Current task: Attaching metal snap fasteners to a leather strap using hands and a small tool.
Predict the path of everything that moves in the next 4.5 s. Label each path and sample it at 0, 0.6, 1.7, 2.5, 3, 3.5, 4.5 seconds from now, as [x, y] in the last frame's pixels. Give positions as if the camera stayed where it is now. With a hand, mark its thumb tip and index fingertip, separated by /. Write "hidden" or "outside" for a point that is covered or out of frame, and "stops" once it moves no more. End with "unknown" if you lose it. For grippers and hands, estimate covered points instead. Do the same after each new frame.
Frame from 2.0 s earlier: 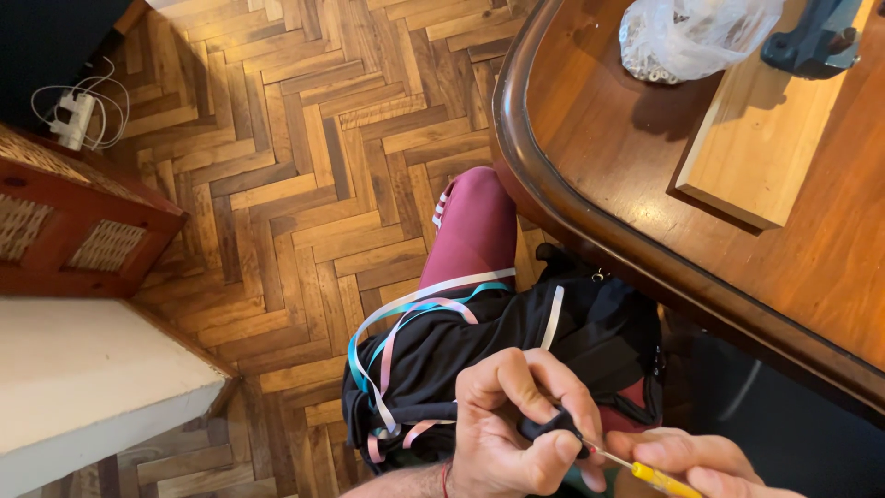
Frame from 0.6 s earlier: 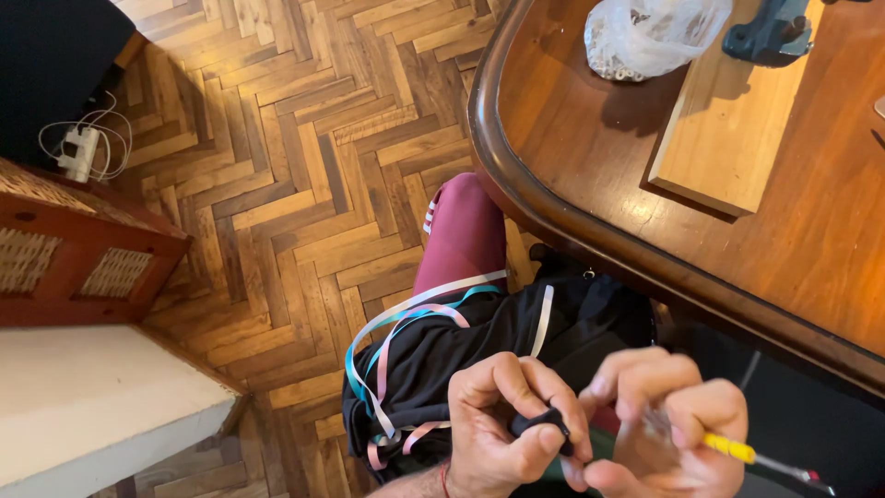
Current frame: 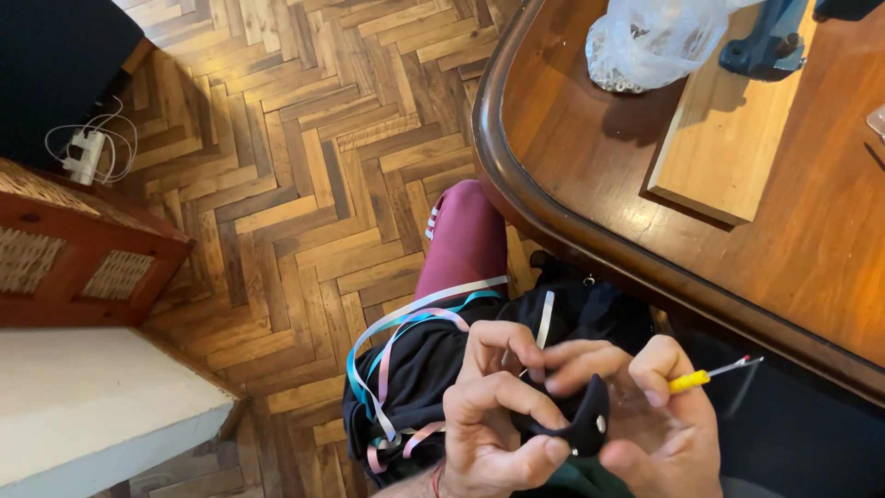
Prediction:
black strap with metal snaps: [586, 419] [583, 382] [470, 325] [387, 324] [418, 331] [443, 338] [495, 365]
yellow-handled seam ripper: [689, 382] [724, 321] [847, 195] hidden hidden hidden hidden
left hand: [563, 442]/[558, 422] [574, 413]/[574, 398] [475, 356]/[479, 325] [388, 372]/[387, 279] [436, 387]/[411, 298] [443, 374]/[444, 316] [486, 396]/[471, 371]
right hand: [618, 447]/[650, 404] [595, 389]/[686, 347] [827, 198]/[880, 200] [678, 34]/[664, 25] [694, 29]/[686, 6] [613, 209]/[613, 212] [519, 397]/[569, 361]

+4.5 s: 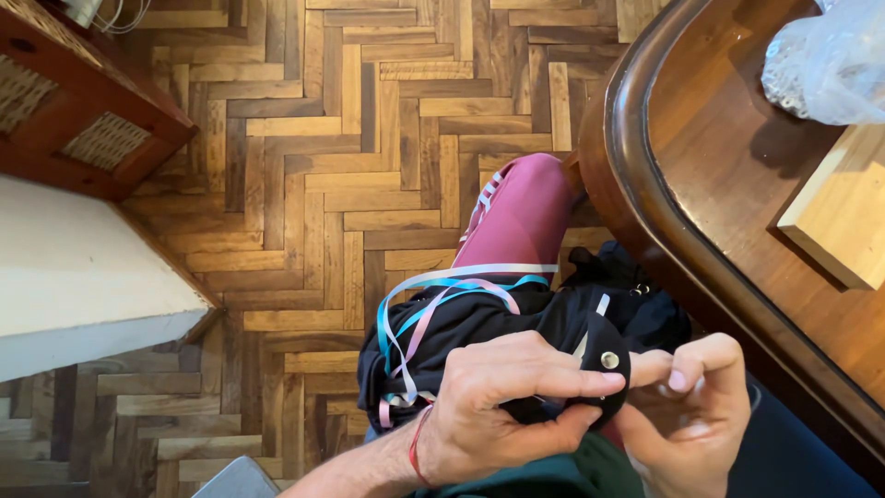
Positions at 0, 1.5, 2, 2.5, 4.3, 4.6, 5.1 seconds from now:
black strap with metal snaps: [606, 373] [583, 369] [572, 345] [562, 320] [632, 380] [661, 419] [664, 432]
left hand: [600, 406]/[613, 382] [561, 395]/[587, 379] unknown
right hand: [612, 409]/[679, 388] [565, 356]/[555, 322] [558, 293]/[541, 265] [861, 66]/[841, 33] [853, 341]/[790, 333] [657, 415]/[651, 412] [655, 441]/[662, 447]

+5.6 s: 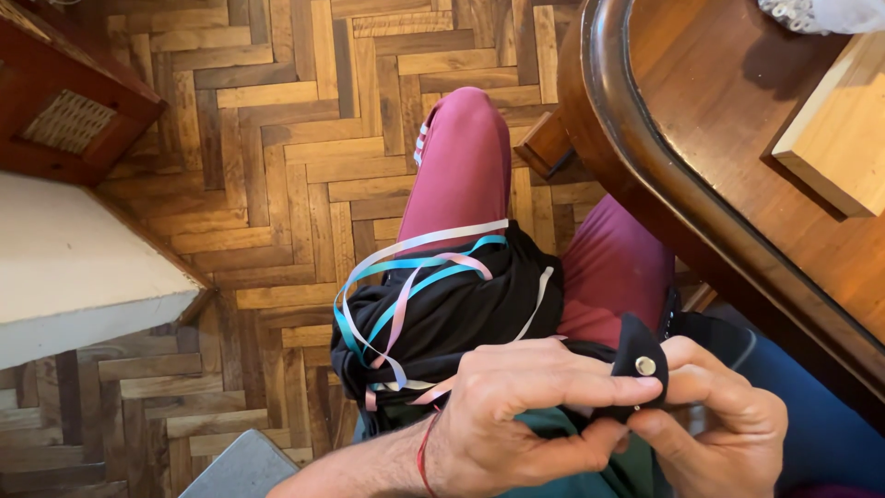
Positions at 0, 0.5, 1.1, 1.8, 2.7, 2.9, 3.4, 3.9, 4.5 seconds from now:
black strap with metal snaps: [640, 373] [624, 385] [614, 385] [607, 376] [593, 373] [595, 371] [596, 367] [601, 366] [602, 373]
left hand: [629, 422]/[650, 389] [612, 434]/[639, 375] [604, 407]/[625, 370] [593, 400]/[611, 364] [601, 400]/[599, 366] [599, 410]/[597, 362] [598, 396]/[592, 344] [597, 405]/[595, 346] [604, 412]/[590, 339]
right hand: [636, 419]/[641, 407] [644, 405]/[630, 397] [633, 409]/[615, 402] [628, 404]/[616, 409] [623, 396]/[607, 388] [627, 395]/[599, 386] [620, 382]/[598, 380] [624, 389]/[606, 389] [623, 400]/[626, 390]

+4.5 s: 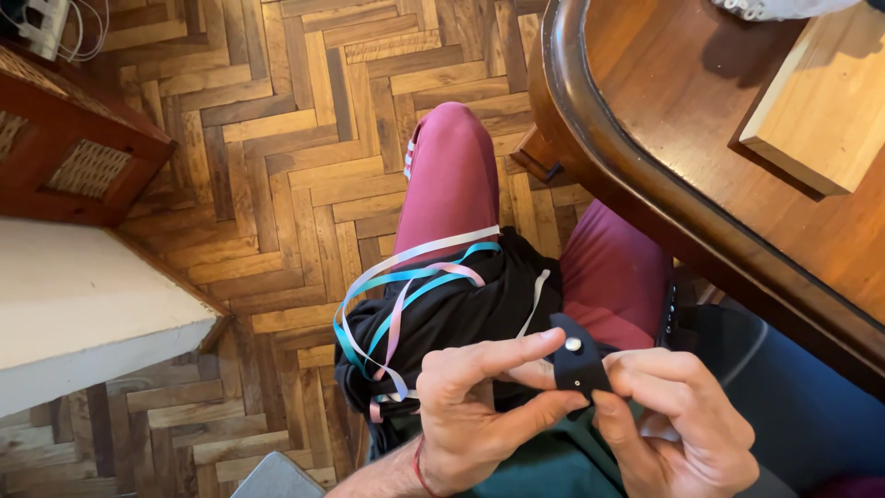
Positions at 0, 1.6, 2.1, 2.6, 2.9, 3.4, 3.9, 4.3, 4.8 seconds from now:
black strap with metal snaps: [578, 365] [576, 348] [600, 347] [600, 370] [599, 371] [602, 373] stops
yellow-handled seam ripper: hidden outside outside [693, 471] [692, 467] [700, 470] [689, 435] [698, 426] [715, 495]
left hand: [581, 403]/[559, 333] [594, 388]/[587, 380] [609, 398]/[601, 377] [610, 421]/[600, 400] [609, 424]/[600, 404] [613, 429]/[603, 408] [617, 433]/[608, 413] [613, 425]/[606, 408] [620, 440]/[611, 413]

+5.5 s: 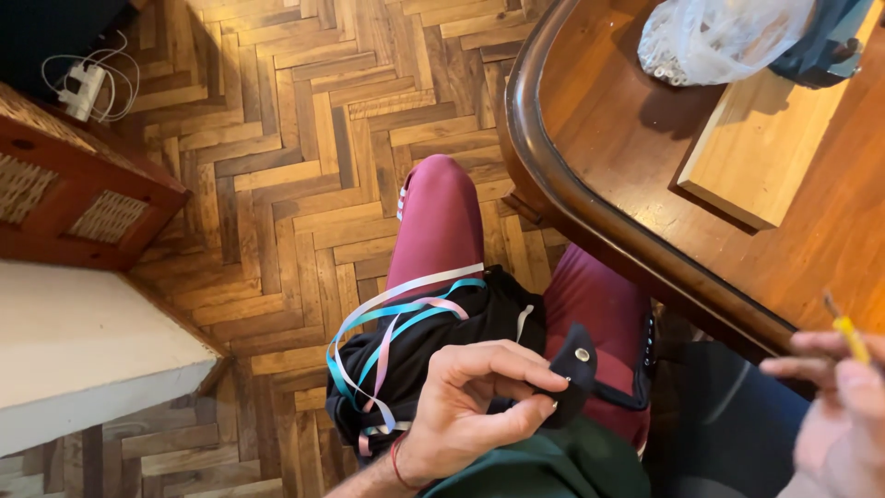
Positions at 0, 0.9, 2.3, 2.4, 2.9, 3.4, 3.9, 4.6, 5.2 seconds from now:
black strap with metal snaps: [574, 373] [549, 332] [520, 315] [516, 320] [521, 321] [533, 322] [528, 322] [558, 343] [558, 350]
yellow-handled seam ripper: [852, 339] outside stops
left hand: [554, 405]/[561, 383] [546, 370]/[546, 339] [526, 358]/[519, 308] [523, 357]/[514, 305] [530, 357]/[520, 311] [538, 359]/[530, 311] [529, 336]/[529, 322] [554, 369]/[501, 337] [551, 359]/[513, 338]
right hand: [851, 367]/[848, 332] [791, 294]/[810, 299] outside outside outside outside [614, 315]/[613, 308] [565, 376]/[580, 368] [562, 364]/[573, 365]

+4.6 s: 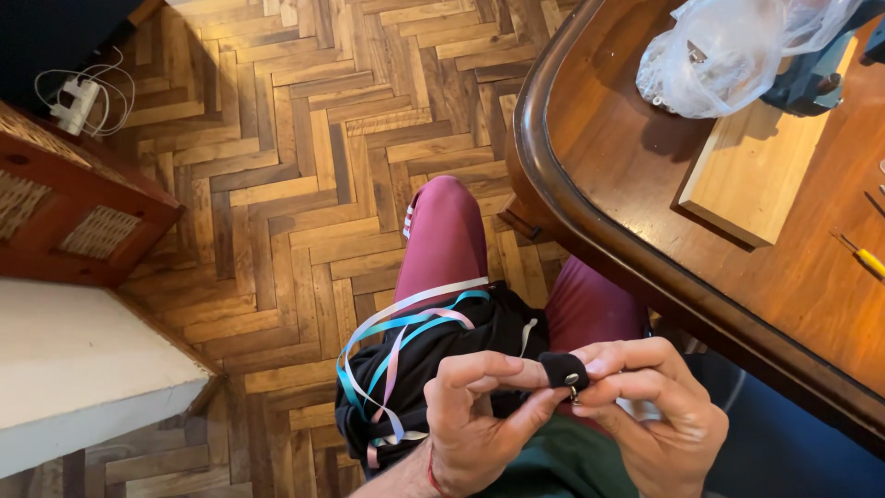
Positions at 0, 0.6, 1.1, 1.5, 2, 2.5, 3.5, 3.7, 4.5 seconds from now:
black strap with metal snaps: [564, 371] [565, 377] [561, 362] [566, 371] [560, 378] [526, 332] [500, 323] [503, 328] [518, 321]
small metal snap piece: [574, 396] [566, 392] [567, 378] [571, 388] [564, 393] [527, 334] [499, 327] [503, 332] [520, 326]
left hand: [561, 397]/[509, 366] [559, 388]/[523, 368] [558, 377]/[527, 333] [556, 382]/[502, 323] [546, 383]/[504, 348] [520, 335]/[487, 322] [509, 360]/[492, 311] [511, 359]/[494, 313] [525, 352]/[514, 308]
right hand: [572, 403]/[587, 396] [568, 391]/[579, 392] [567, 379]/[578, 377] [557, 402]/[597, 351] [550, 404]/[563, 372] [720, 169]/[715, 151] outside [753, 20]/outside outside/[795, 8]

